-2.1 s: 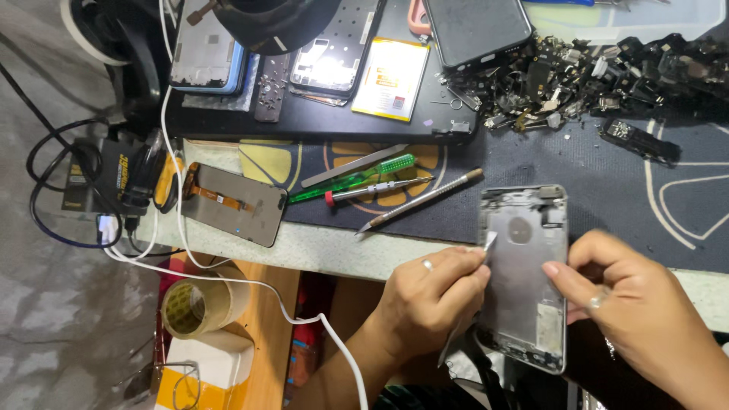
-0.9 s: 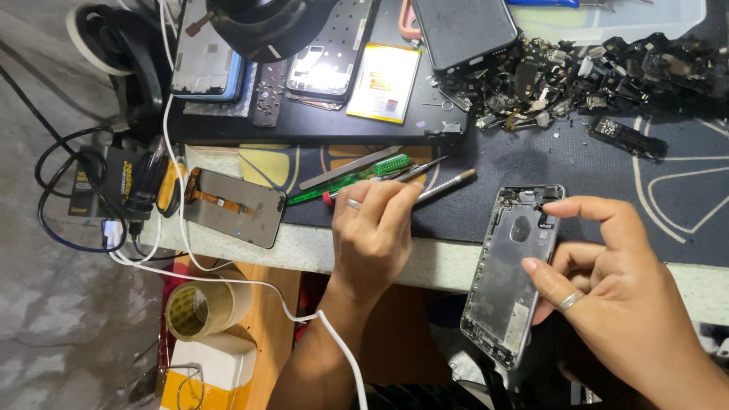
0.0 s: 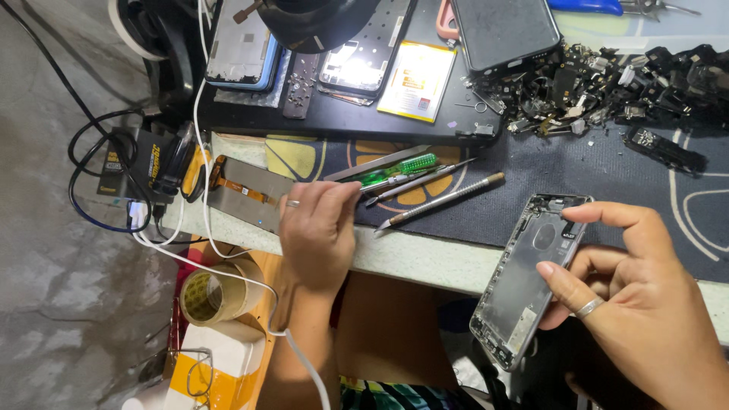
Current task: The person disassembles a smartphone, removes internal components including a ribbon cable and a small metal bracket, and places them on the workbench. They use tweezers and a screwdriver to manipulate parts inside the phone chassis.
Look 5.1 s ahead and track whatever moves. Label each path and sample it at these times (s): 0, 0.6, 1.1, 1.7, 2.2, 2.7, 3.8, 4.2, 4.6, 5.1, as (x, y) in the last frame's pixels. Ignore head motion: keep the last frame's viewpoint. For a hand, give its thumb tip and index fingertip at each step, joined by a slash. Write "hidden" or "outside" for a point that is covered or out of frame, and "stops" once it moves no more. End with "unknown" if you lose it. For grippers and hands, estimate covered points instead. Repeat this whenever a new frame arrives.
silver phone chassis: (530, 280) (530, 278) (526, 279) (531, 279) (529, 275) (526, 275) (500, 276) (531, 287) (579, 269) (553, 254)
red-capped precision screwdriver: (393, 182) (393, 182) (393, 182) (393, 182) (393, 182) (393, 182) (435, 211) (448, 225) (407, 196) (425, 219)
left hand: (356, 193)/(356, 184) (427, 181)/(420, 171) (445, 181)/(449, 176) (441, 183)/(444, 163) (440, 176)/(438, 176) (453, 167)/(446, 169) (464, 224)/(480, 217) (476, 237)/(468, 224) (456, 195)/(438, 181) (448, 219)/(455, 206)
right hand: (549, 275)/(573, 226) (547, 272)/(567, 223) (543, 277)/(559, 225) (550, 273)/(565, 221) (547, 268)/(562, 218) (548, 268)/(560, 219) (517, 251)/(517, 243) (544, 253)/(545, 245) (600, 246)/(600, 199) (636, 234)/(606, 224)

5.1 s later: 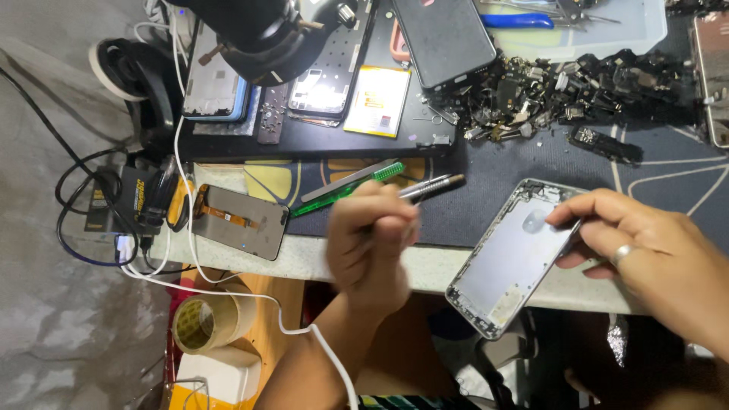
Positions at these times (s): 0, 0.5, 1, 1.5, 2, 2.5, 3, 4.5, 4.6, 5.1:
silver phone chassis: (518, 257) (515, 256) (488, 270) (483, 259) (471, 250) (483, 237) (475, 236) stops
red-capped precision screwdriver: (376, 231) (453, 207) (413, 219) (470, 253) (482, 242) (493, 235) (493, 230) (501, 230) stops
left hand: (394, 230)/(401, 218) (450, 235)/(468, 182) (388, 248)/(358, 232) (464, 290)/(458, 289) (466, 268)/(466, 264) (479, 258)/(473, 249) (482, 251)/(478, 241) (486, 256)/(482, 249) stops
right hand: (587, 232)/(562, 226) (564, 252)/(561, 226) (525, 279)/(533, 248) (506, 272)/(547, 224) (519, 268)/(522, 242) (523, 249)/(530, 236) (521, 251)/(523, 233) (519, 246)/(524, 231) (519, 245)/(523, 230) unknown

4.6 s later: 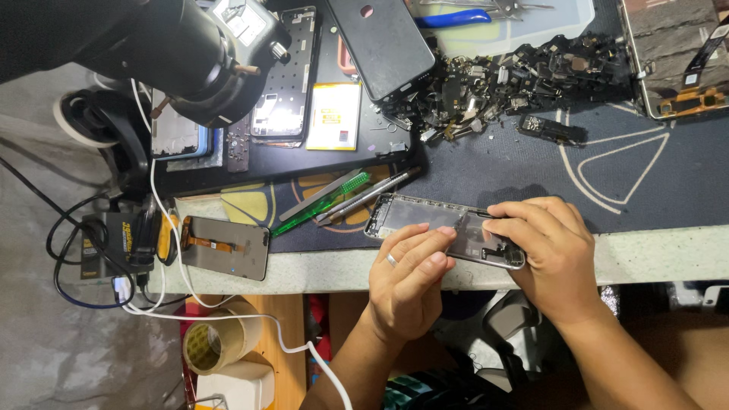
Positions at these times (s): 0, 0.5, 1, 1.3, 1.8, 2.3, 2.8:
left hand: (449, 255)/(436, 253) (448, 257)/(438, 256) (461, 260)/(457, 262) (471, 277)/(469, 267) (470, 253)/(451, 251) (459, 257)/(473, 242) (450, 246)/(457, 231)

